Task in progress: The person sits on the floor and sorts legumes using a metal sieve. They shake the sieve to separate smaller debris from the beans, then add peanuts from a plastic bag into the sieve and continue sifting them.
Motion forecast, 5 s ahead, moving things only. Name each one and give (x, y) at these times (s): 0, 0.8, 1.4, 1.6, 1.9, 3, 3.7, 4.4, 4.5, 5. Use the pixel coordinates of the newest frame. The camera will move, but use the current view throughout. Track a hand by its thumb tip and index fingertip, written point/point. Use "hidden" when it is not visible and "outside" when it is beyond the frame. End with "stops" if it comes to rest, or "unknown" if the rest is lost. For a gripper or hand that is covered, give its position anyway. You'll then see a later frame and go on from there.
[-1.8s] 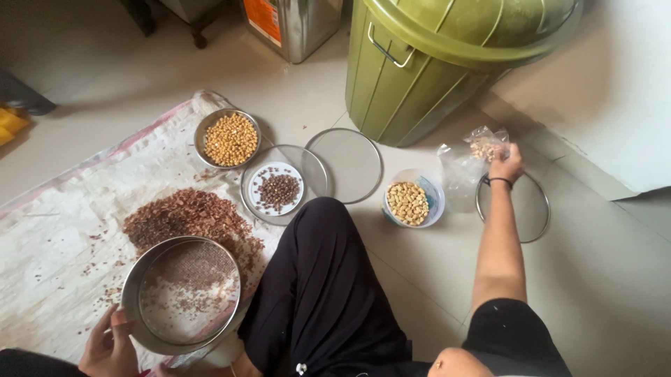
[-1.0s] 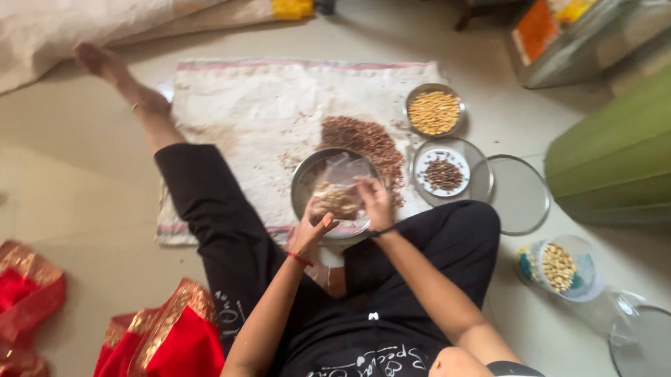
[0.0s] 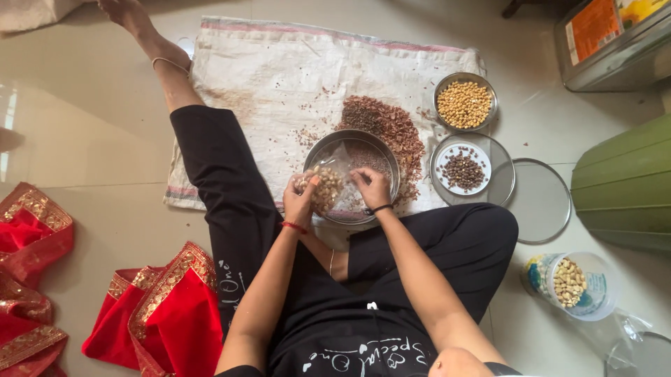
small clear plastic peanut bag: (331, 181) (338, 195) (341, 193) (343, 192) (344, 190) (342, 180) (342, 170) (338, 168) (335, 166) (324, 157)
left hand: (315, 180)/(311, 176) (334, 177)/(324, 183) (328, 174)/(321, 183) (327, 174)/(321, 183) (317, 181)/(318, 182) (327, 192)/(326, 176) (329, 162)/(327, 157) (310, 154)/(310, 150) (308, 153)/(308, 150) (296, 148)/(297, 144)
right hand: (351, 174)/(352, 172) (352, 173)/(350, 174) (360, 175)/(359, 178) (362, 179)/(361, 182) (376, 182)/(373, 182) (355, 196)/(359, 188) (355, 182)/(359, 165) (373, 163)/(373, 158) (375, 163)/(375, 158) (386, 159)/(388, 155)

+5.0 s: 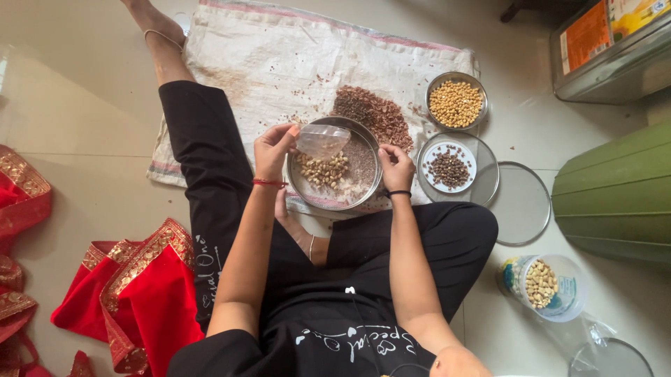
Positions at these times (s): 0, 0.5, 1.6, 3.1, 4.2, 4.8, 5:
round metal sieve: (335, 163) (339, 166) (342, 160) (343, 169) (343, 167) (380, 164) (392, 156)
small clear plastic peanut bag: (321, 140) (322, 136) (332, 136) (328, 139) (349, 145) (266, 85) (264, 59)
left hand: (295, 129)/(296, 126) (295, 129)/(297, 125) (294, 150)/(298, 143) (306, 137)/(310, 132) (342, 130)/(343, 127) (256, 96)/(256, 89) (261, 112)/(258, 104)
right hand: (381, 151)/(383, 146) (382, 159)/(389, 152) (377, 150)/(375, 147) (380, 171)/(387, 171) (379, 170)/(387, 172) (416, 172)/(423, 172) (426, 170)/(430, 172)

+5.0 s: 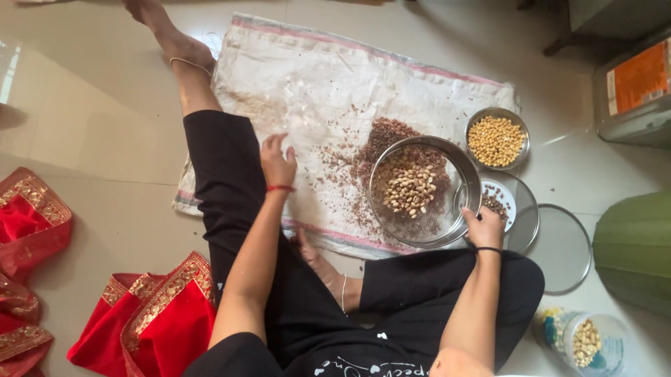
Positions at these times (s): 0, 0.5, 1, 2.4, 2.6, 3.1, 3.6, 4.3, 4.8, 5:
round metal sieve: (425, 192) (403, 195) (388, 208) (379, 196) (382, 193) (385, 199) (381, 200) (382, 199) (378, 200) (377, 200)
left hand: (292, 146)/(289, 137) (324, 170)/(319, 166) (339, 156)/(340, 151) (338, 178)/(343, 166) (343, 183)/(334, 171) (346, 173)/(345, 164) (343, 171)/(342, 164) stops
right hand: (463, 210)/(466, 212) (444, 206)/(448, 209) (427, 206)/(431, 205) (420, 201)/(426, 199) (402, 192)/(401, 185) (353, 210)/(347, 191) (339, 211)/(336, 188) (365, 240)/(350, 229) (350, 193)/(352, 175) (345, 194)/(345, 174)

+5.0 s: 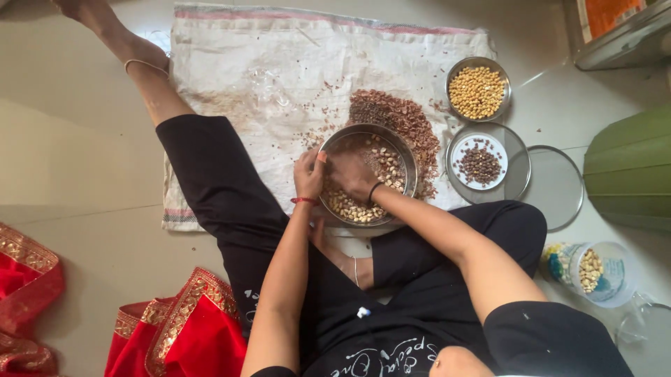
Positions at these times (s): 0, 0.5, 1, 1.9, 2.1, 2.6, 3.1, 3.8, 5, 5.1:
left hand: (323, 153)/(322, 144) (323, 149)/(321, 142) (325, 150)/(323, 142) (324, 149)/(320, 141) (324, 148)/(320, 140) (324, 151)/(320, 142) (326, 152)/(322, 143) (355, 164)/(361, 156) (340, 181)/(337, 177) (341, 178)/(334, 179)
right hand: (334, 176)/(329, 155) (346, 208)/(332, 197) (340, 204)/(330, 184) (375, 163)/(376, 146) (364, 195)/(380, 161) (349, 185)/(349, 181) (363, 174)/(376, 172) (382, 162)/(381, 160) (362, 170)/(358, 165) (355, 176)/(353, 170)

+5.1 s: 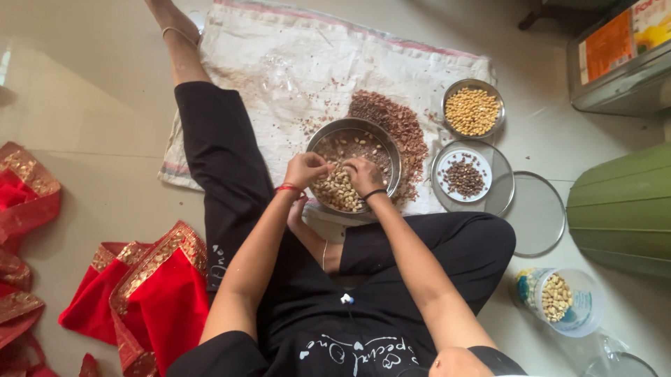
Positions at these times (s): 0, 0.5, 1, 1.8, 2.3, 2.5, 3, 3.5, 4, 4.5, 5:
left hand: (332, 167)/(326, 167) (329, 158)/(326, 156) (329, 158)/(331, 158) (329, 158)/(327, 157) (330, 163)/(331, 164) (331, 163)/(328, 162) (335, 178)/(338, 173) (351, 200)/(347, 196) (326, 171)/(331, 167) stops
right hand: (346, 170)/(346, 164) (357, 158)/(357, 159) (363, 161)/(359, 156) (360, 193)/(359, 190) (354, 170)/(358, 169) (350, 179)/(353, 176) (354, 196)/(357, 192) (363, 170)/(360, 167) (341, 208)/(338, 193) (350, 193)/(353, 189) (351, 188)/(351, 184)

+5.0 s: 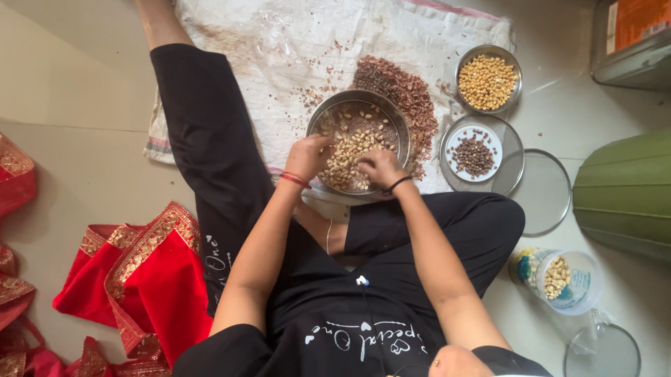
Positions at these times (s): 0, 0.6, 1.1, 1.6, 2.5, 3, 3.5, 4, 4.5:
left hand: (333, 150)/(334, 145) (358, 183)/(352, 178) (324, 141)/(329, 136) (329, 140)/(330, 137) (331, 137)/(332, 136) (328, 140)/(328, 135) (323, 145)/(326, 144) (318, 150)/(317, 153) (329, 151)/(326, 154)
right hand: (359, 166)/(358, 161) (363, 163)/(366, 159) (355, 170)/(358, 164) (363, 151)/(360, 150) (361, 150)/(360, 148) (337, 166)/(338, 162) (340, 156)/(344, 155) (341, 154)/(344, 154) (353, 148)/(354, 144)

